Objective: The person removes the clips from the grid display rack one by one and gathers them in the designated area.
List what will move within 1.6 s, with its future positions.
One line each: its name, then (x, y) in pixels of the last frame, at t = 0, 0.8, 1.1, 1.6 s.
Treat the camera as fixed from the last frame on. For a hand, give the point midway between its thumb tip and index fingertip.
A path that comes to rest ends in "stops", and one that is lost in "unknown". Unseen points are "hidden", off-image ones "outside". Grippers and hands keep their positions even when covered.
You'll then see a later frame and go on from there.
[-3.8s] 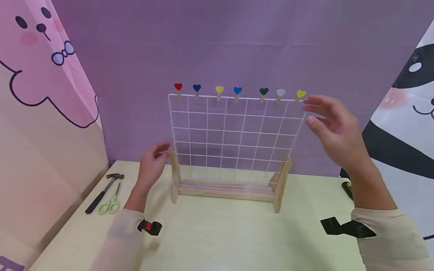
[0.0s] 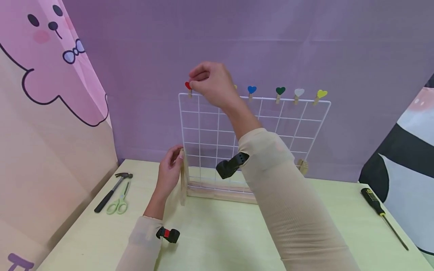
red heart clip: (189, 88) (190, 88) (190, 86) (197, 71)
right hand: (200, 84) (199, 85) (200, 83) (207, 71)

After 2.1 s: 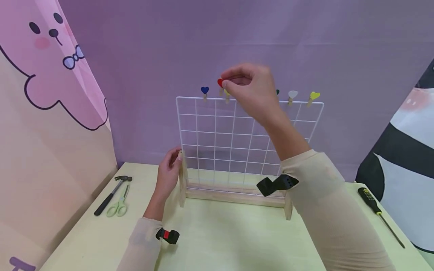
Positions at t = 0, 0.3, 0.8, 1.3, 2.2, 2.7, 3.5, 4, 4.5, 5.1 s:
red heart clip: (220, 84) (240, 98) (268, 131) (299, 162) (319, 198) (312, 205) (309, 213) (307, 212) (306, 213) (306, 215)
right hand: (230, 83) (248, 98) (275, 129) (301, 157) (320, 189) (313, 199) (310, 207) (308, 208) (308, 209) (310, 205)

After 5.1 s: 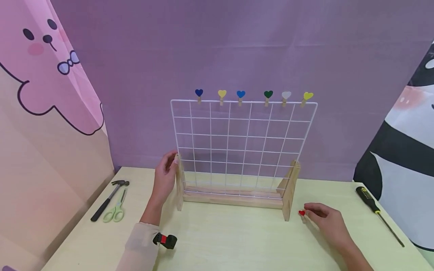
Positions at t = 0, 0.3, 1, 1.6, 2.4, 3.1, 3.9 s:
right hand: (309, 205) (313, 196) (307, 161) (293, 131) (267, 99) (240, 75) (210, 80)

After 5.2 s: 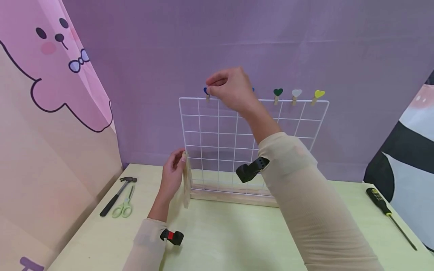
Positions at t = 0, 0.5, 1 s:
dark blue heart clip: (207, 93) (208, 87) (213, 81)
right hand: (216, 90) (217, 85) (222, 78)

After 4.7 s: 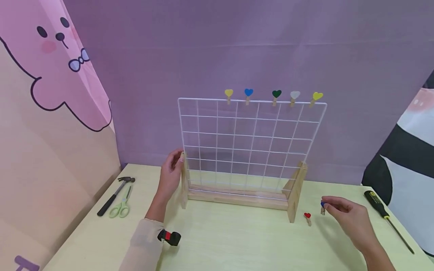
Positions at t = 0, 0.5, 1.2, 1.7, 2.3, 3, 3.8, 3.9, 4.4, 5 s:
dark blue heart clip: (323, 206) (321, 215) (319, 217) stops
right hand: (326, 200) (324, 208) (323, 211) (321, 211) (322, 211) (332, 201) (348, 153) (348, 150) (353, 124) (336, 108)

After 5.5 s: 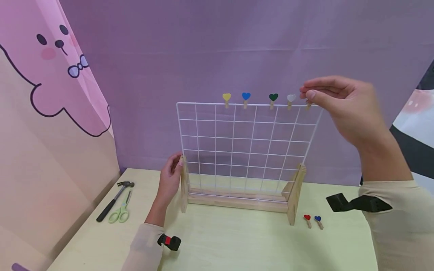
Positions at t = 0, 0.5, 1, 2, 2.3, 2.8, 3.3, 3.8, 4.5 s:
pale yellow heart clip: (227, 99) (227, 99) (227, 99) (227, 99) (227, 99) (226, 100) (228, 95) (239, 88) (253, 98)
right hand: (312, 94) (283, 84) (261, 82) (235, 92) (234, 95) (235, 96) (237, 91) (247, 84) (262, 94)

